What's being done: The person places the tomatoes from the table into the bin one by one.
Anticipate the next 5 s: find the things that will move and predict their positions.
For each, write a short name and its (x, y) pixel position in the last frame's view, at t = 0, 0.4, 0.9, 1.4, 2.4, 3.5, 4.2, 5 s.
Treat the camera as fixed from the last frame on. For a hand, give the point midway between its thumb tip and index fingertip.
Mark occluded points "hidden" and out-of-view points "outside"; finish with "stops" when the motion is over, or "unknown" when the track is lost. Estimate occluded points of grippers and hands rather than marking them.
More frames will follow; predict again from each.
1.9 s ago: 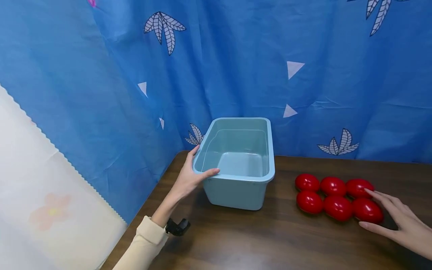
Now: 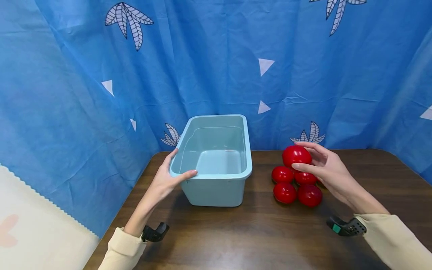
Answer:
red tomato: (297, 157) (246, 131) (220, 116) (220, 120) (224, 154) stops
right hand: (297, 153) (246, 127) (220, 111) (219, 115) (218, 115) (311, 167) (308, 189) (307, 192)

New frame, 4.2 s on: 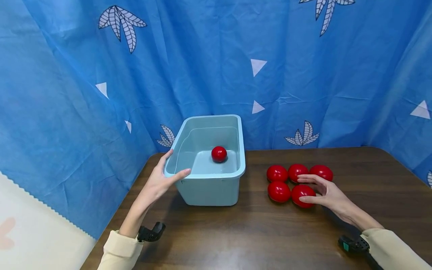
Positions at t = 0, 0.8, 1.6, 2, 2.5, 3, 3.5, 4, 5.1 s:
red tomato: (303, 196) (303, 196) (299, 173) (267, 150) (229, 120) (217, 113) (214, 115) (212, 119) (204, 160)
right hand: (303, 188) (301, 192) (298, 167) (266, 146) (229, 114) (215, 108) (213, 109) (210, 114) (238, 118)

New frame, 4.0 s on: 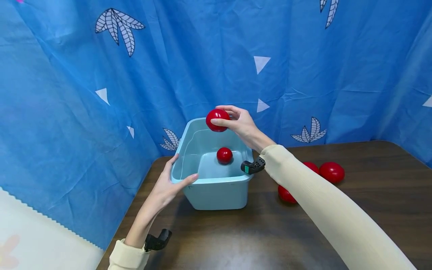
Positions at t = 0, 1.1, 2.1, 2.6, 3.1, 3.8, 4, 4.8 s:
red tomato: (218, 121) (212, 162) stops
red tomato: (286, 194) (286, 194) (286, 194) (293, 195) (293, 195) (288, 184) (286, 172) (235, 126)
right hand: (215, 115) (244, 118) (288, 182) (287, 193) (286, 193) (287, 181) (285, 167) (235, 119)

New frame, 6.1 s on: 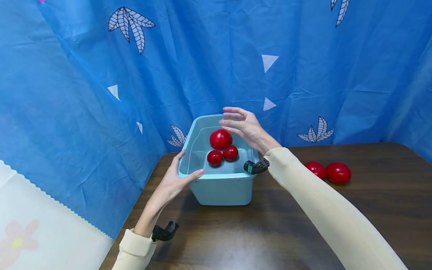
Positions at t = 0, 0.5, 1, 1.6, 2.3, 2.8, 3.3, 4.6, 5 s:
red tomato: (338, 173) (338, 173) (338, 173) (338, 173) (339, 172) (341, 171) (333, 157) (235, 114) (226, 116)
right hand: (223, 114) (242, 117) (317, 131) (337, 155) (336, 167) (340, 164) (332, 149) (231, 106) (222, 108)

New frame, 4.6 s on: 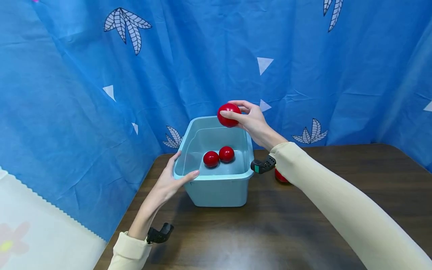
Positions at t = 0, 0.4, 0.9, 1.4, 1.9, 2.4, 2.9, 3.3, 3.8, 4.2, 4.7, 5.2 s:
red tomato: (229, 116) (221, 117) (222, 121) (205, 174) stops
red tomato: (309, 172) (309, 172) (309, 172) (309, 172) (309, 172) (309, 172) (308, 172) (308, 172) (309, 168) (298, 148) (256, 124) (228, 111)
right hand: (226, 107) (217, 110) (218, 114) (222, 112) (279, 129) (311, 158) (307, 167) (306, 168) (310, 162) (299, 141) (258, 116) (231, 105)

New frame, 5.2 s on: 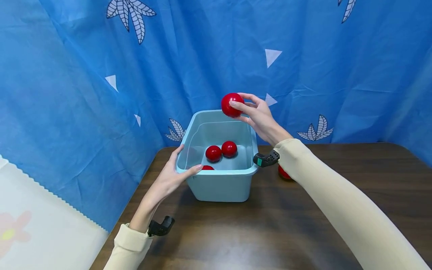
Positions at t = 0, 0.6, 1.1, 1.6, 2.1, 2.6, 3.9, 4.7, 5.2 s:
red tomato: (233, 105) (224, 111) (239, 154) stops
red tomato: (284, 173) (284, 173) (284, 173) (284, 173) (284, 173) (290, 169) (294, 156) (259, 122) (233, 109)
right hand: (235, 99) (225, 105) (225, 107) (273, 123) (293, 157) (289, 163) (293, 151) (260, 116) (233, 103)

